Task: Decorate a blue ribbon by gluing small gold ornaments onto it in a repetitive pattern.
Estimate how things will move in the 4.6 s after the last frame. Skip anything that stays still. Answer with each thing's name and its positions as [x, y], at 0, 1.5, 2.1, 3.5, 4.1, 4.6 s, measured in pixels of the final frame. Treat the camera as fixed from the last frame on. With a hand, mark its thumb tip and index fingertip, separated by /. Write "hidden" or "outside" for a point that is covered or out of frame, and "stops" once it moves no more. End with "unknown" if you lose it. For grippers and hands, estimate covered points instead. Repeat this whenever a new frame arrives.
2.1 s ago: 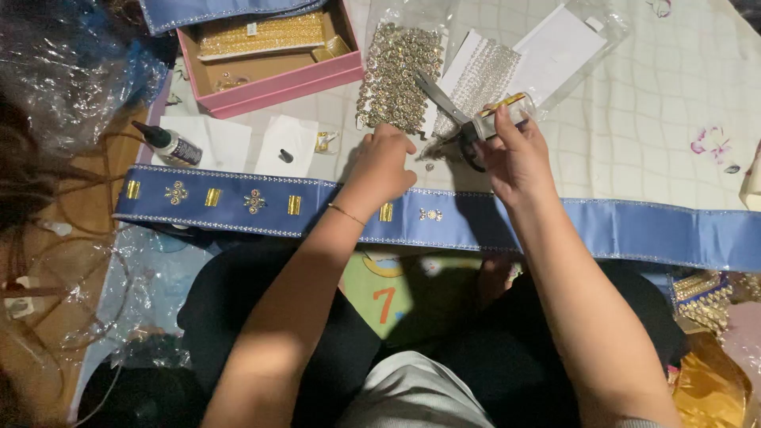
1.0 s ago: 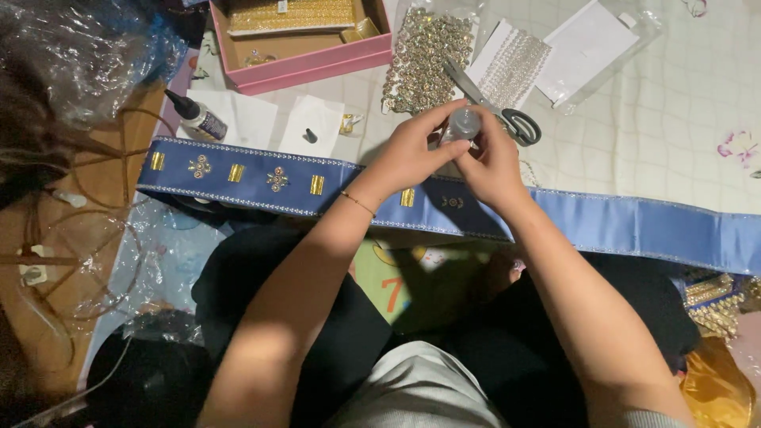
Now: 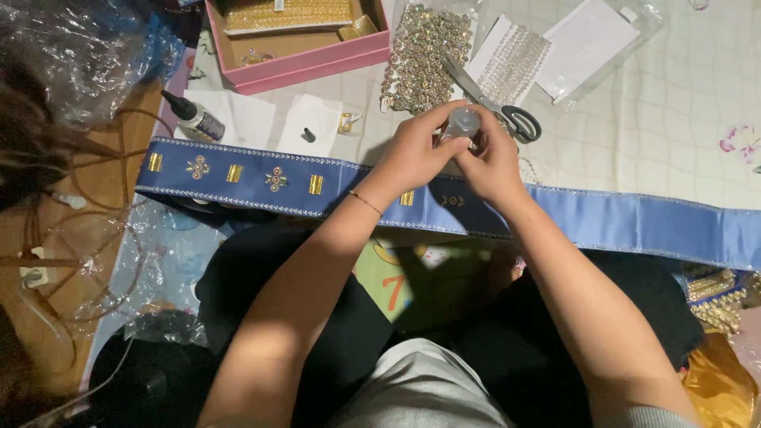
clear glue bottle with black nozzle and yellowish label: [463, 125] [472, 118] [488, 120] [460, 131] [384, 107] [385, 115]
left hand: [468, 145]/[464, 103] [474, 141]/[468, 90] [406, 89]/[421, 55] [461, 153]/[460, 113] [398, 120]/[374, 93] [378, 115]/[348, 67]
right hand: [454, 140]/[467, 110] [451, 137]/[471, 104] [519, 98]/[492, 108] [486, 111]/[458, 155] [442, 157]/[438, 153] [431, 165]/[427, 156]

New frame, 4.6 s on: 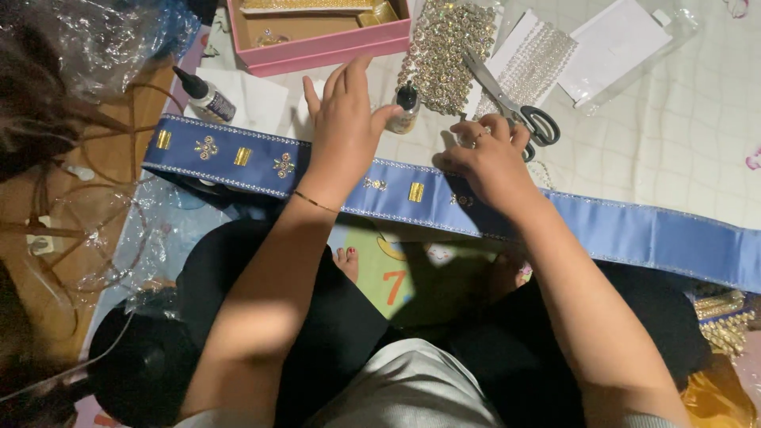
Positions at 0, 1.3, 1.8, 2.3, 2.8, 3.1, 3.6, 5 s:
small gold rhinestone ornament: hidden [445, 161] [449, 156] [417, 171] [404, 184] [397, 191] [396, 188] [370, 197]
left hand: [396, 112]/[368, 59] [397, 125]/[382, 78] [402, 127]/[407, 94] [406, 178]/[416, 166] [401, 194]/[401, 172] [393, 196]/[391, 182] [390, 195]/[388, 183] [371, 207]/[361, 202]
right hand: [447, 167]/[443, 157] [454, 168]/[448, 154] [450, 163]/[453, 152] [422, 175]/[420, 162] [407, 187]/[403, 177] [400, 191]/[394, 186] [402, 184]/[391, 182] [404, 212]/[382, 200]

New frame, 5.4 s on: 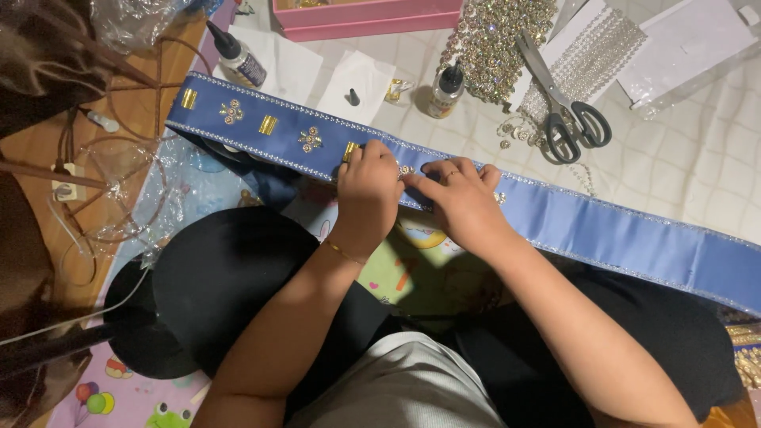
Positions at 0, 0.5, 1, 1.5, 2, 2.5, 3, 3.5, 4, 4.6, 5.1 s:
left hand: [402, 183]/[390, 174] [402, 187]/[390, 176] [401, 186]/[391, 177] [379, 159]/[383, 153] [391, 170]/[391, 162] [398, 176]/[389, 165] [397, 177]/[389, 162] [396, 176]/[390, 161] [382, 190]/[387, 182] [405, 216]/[405, 211] [409, 215]/[407, 212]
right hand: [441, 195]/[410, 182] [441, 198]/[409, 183] [438, 196]/[408, 182] [433, 206]/[410, 182] [422, 205]/[407, 181] [418, 204]/[406, 181] [418, 203]/[407, 181] [421, 205]/[409, 180] stops

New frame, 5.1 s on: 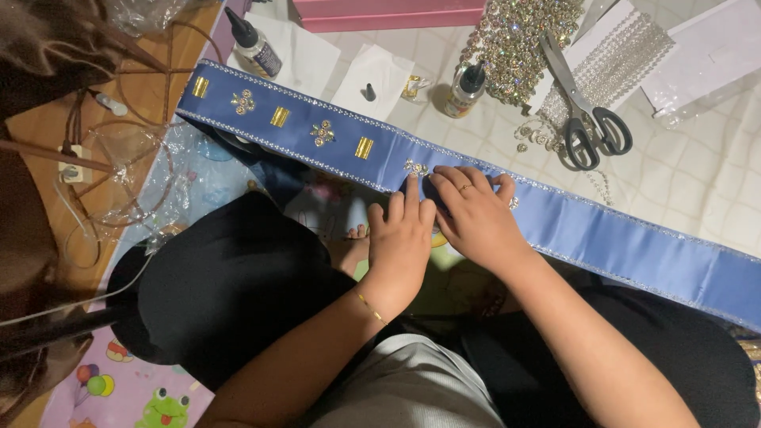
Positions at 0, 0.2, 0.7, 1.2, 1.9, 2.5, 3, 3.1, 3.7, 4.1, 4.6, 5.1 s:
left hand: [423, 217]/[421, 215] [426, 215]/[423, 213] [428, 213]/[426, 213] [425, 235]/[442, 193] [476, 207]/[463, 205] [516, 189]/[500, 191] [527, 148]/[521, 149] [519, 150]/[509, 152] [473, 164]/[478, 157] [475, 164]/[479, 160] [469, 163]/[479, 162] [474, 158]/[480, 159]
right hand: [437, 212]/[434, 178] [439, 212]/[434, 178] [445, 199]/[444, 172] [465, 174]/[468, 153] [611, 129]/[612, 115] [601, 145]/[601, 154] [564, 174]/[566, 167] [557, 172]/[559, 170] [525, 174]/[529, 165] [514, 172]/[524, 162] [519, 179]/[520, 158] [520, 170]/[527, 157]

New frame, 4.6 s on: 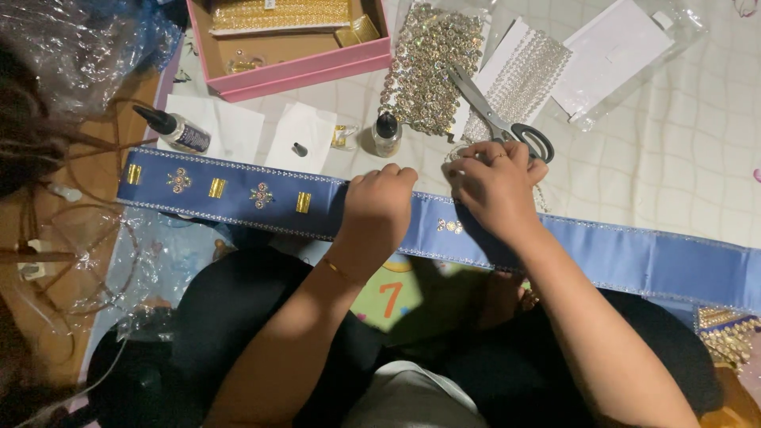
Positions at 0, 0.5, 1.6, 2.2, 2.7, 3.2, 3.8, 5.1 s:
small gold rhinestone ornament: [452, 174] [453, 171] [460, 195] [463, 198] [465, 197] [465, 193] [464, 187] [417, 194]
left hand: [403, 186]/[412, 183] [407, 181]/[411, 182] [445, 196]/[457, 206] [446, 202]/[459, 208] [445, 202]/[457, 205] [444, 198]/[459, 200] [446, 193]/[460, 193] [365, 175]/[362, 182]
right hand: [457, 190]/[452, 170] [454, 182]/[458, 169] [461, 207]/[469, 193] [465, 212]/[468, 197] [466, 212]/[466, 194] [467, 205]/[467, 187] [465, 195]/[481, 183] [419, 193]/[428, 189]

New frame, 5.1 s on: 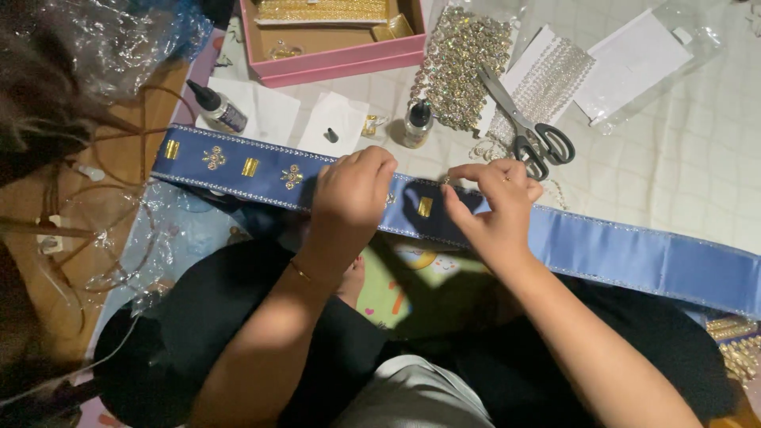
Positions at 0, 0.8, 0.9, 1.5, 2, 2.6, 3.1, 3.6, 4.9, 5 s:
small gold rhinestone ornament: [446, 180] [393, 191] [393, 189] [393, 188] [393, 188] [389, 188] stops
left hand: [396, 160]/[391, 167] [384, 240]/[383, 214] [381, 239]/[382, 213] [385, 247]/[387, 219] [387, 245]/[388, 218] [389, 244]/[391, 217] [388, 245]/[390, 217] [388, 246]/[390, 218] [390, 243]/[395, 219] [389, 244]/[399, 219]
right hand: [443, 182]/[453, 178] [400, 201]/[398, 185] [400, 200]/[399, 183] [401, 196]/[398, 184] [400, 196]/[397, 184] [395, 192]/[391, 183] [394, 187]/[391, 183] [395, 182]/[393, 183] [406, 189]/[392, 190] [407, 190]/[391, 192]

